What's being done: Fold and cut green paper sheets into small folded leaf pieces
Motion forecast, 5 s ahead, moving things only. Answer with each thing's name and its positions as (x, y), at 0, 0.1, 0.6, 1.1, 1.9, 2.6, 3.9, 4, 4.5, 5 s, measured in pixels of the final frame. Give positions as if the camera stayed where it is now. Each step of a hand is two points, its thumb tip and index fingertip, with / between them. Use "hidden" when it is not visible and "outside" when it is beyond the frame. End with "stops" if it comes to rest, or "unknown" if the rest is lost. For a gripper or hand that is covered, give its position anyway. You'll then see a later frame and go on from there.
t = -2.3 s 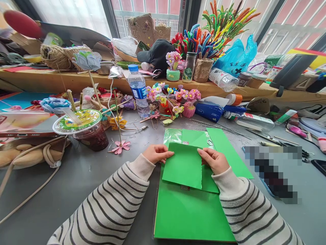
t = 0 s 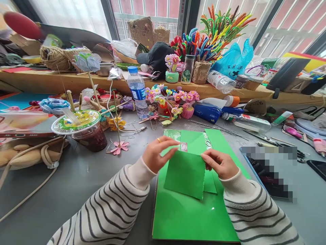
small creased green paper sheet: (185, 174) (181, 181) (182, 189) (180, 185) (189, 180) (185, 166) (186, 148) (187, 149) (187, 151) (187, 166)
left hand: (178, 149)/(180, 144) (185, 160)/(187, 153) (186, 166)/(186, 168) (183, 165)/(180, 166) (174, 158)/(174, 161) (177, 154)/(170, 160) (176, 151)/(171, 152) (177, 151)/(172, 153) (176, 152)/(172, 155) (175, 152)/(172, 151)
right hand: (202, 156)/(203, 162) (197, 160)/(198, 165) (189, 165)/(188, 169) (201, 158)/(200, 161) (197, 163)/(198, 166) (204, 158)/(203, 156) (199, 155)/(202, 160) (200, 154)/(202, 159) (199, 157)/(203, 161) (206, 158)/(197, 155)

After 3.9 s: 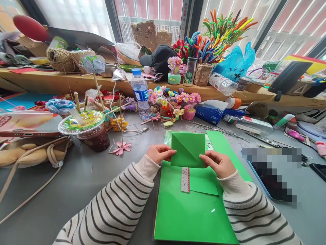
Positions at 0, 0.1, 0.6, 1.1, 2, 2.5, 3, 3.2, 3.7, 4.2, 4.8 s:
small creased green paper sheet: (188, 150) (189, 150) (189, 152) (189, 167) (185, 181) (186, 184) (191, 179) (187, 185) (191, 185) (190, 189) (188, 193)
left hand: (178, 152)/(173, 153) (179, 152)/(174, 154) (178, 153)/(174, 156) (178, 153)/(174, 152) (182, 159)/(180, 161) (183, 161)/(181, 162) (174, 155)/(177, 155) (180, 158)/(182, 154) (177, 161)/(178, 162) (182, 165)/(181, 167) (185, 169)/(186, 169)
right hand: (201, 157)/(204, 161) (202, 155)/(203, 160) (201, 158)/(204, 162) (208, 160)/(199, 157) (198, 162)/(195, 164) (195, 163)/(193, 162) (198, 161)/(197, 164) (195, 164)/(194, 166) (196, 165)/(194, 167) (193, 167)/(191, 169) (190, 168)/(189, 171)

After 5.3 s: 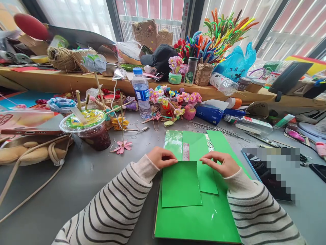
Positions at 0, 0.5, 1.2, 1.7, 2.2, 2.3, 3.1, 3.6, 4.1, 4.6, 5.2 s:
small creased green paper sheet: (181, 184) (185, 187) (190, 160) (194, 152) (187, 155) (188, 156) (193, 151) (185, 163) (184, 162) (178, 177) (177, 187)
left hand: (177, 162)/(177, 164) (180, 165)/(179, 166) (174, 151)/(175, 155) (181, 154)/(177, 157) (184, 157)/(178, 159) (185, 161)/(180, 160) (163, 142)/(158, 146) (175, 167)/(177, 147) (176, 154)/(175, 146) (181, 151)/(181, 151) (182, 162)/(180, 163)
right hand: (203, 160)/(201, 162) (192, 165)/(190, 167) (205, 152)/(204, 151) (210, 146)/(209, 145) (184, 176)/(190, 146) (185, 173)/(189, 146) (219, 148)/(218, 143) (201, 157)/(204, 158) (209, 154)/(202, 152) (191, 159)/(191, 162) (186, 164)/(184, 165)

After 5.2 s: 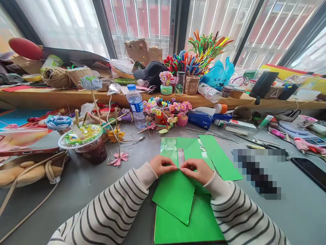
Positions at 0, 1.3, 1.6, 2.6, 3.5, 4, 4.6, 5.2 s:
small creased green paper sheet: (175, 194) (180, 180) (177, 193) (180, 182) (180, 179) (177, 187) (173, 173) (173, 172)
left hand: (178, 169)/(176, 170) (169, 160)/(171, 160) (178, 171)/(179, 167) (167, 162)/(167, 164) (164, 160)/(165, 163) (174, 164)/(174, 166) (167, 167)/(164, 153) (173, 189)/(172, 176)
right hand: (182, 170)/(180, 171) (193, 161)/(192, 162) (187, 168)/(186, 168) (191, 161)/(192, 163) (192, 160)/(192, 160) (187, 164)/(186, 165) (189, 165)/(186, 160) (191, 191)/(187, 159)

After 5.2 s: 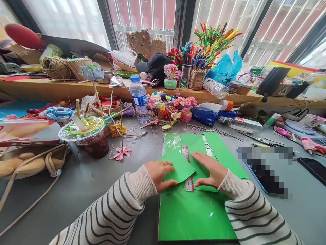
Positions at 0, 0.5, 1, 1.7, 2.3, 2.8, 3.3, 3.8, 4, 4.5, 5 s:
small creased green paper sheet: (177, 167) (175, 161) (175, 159) (181, 165) (182, 165) (184, 161) (181, 159) (178, 158) stops
small pink patterned ruler: (187, 168) (187, 168) (189, 167) (210, 143) (214, 148) (202, 149) (188, 176) (185, 175) (185, 174) hidden hidden
left hand: (176, 184)/(175, 171) (169, 181)/(171, 153) (171, 168)/(173, 160) (158, 142)/(157, 146) (167, 152)/(162, 152) (174, 159)/(171, 158) (173, 160)/(170, 158) stops
right hand: (195, 187)/(191, 155) (191, 194)/(187, 155) (196, 187)/(189, 157) (236, 145)/(227, 144) (231, 142)/(228, 140) (217, 147)/(209, 142) (190, 164)/(194, 146) (186, 183)/(184, 153) (185, 182)/(184, 153) unknown

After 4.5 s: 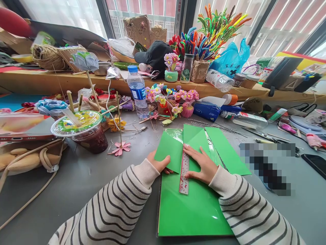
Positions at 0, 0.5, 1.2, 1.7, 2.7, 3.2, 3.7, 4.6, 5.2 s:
small creased green paper sheet: (177, 152) (177, 152) (177, 153) (175, 152) (181, 149) (181, 149) (177, 153) (181, 154) (189, 155)
small pink patterned ruler: hidden hidden hidden (184, 169) (183, 169) (183, 170) (183, 169) (183, 169) (183, 184)
left hand: (172, 156)/(171, 156) (172, 156)/(171, 156) (172, 157)/(170, 155) (168, 147)/(164, 142) (172, 152)/(172, 156) (171, 153)/(171, 157) (172, 151)/(170, 154) (179, 162)/(174, 155) (182, 166)/(183, 152)

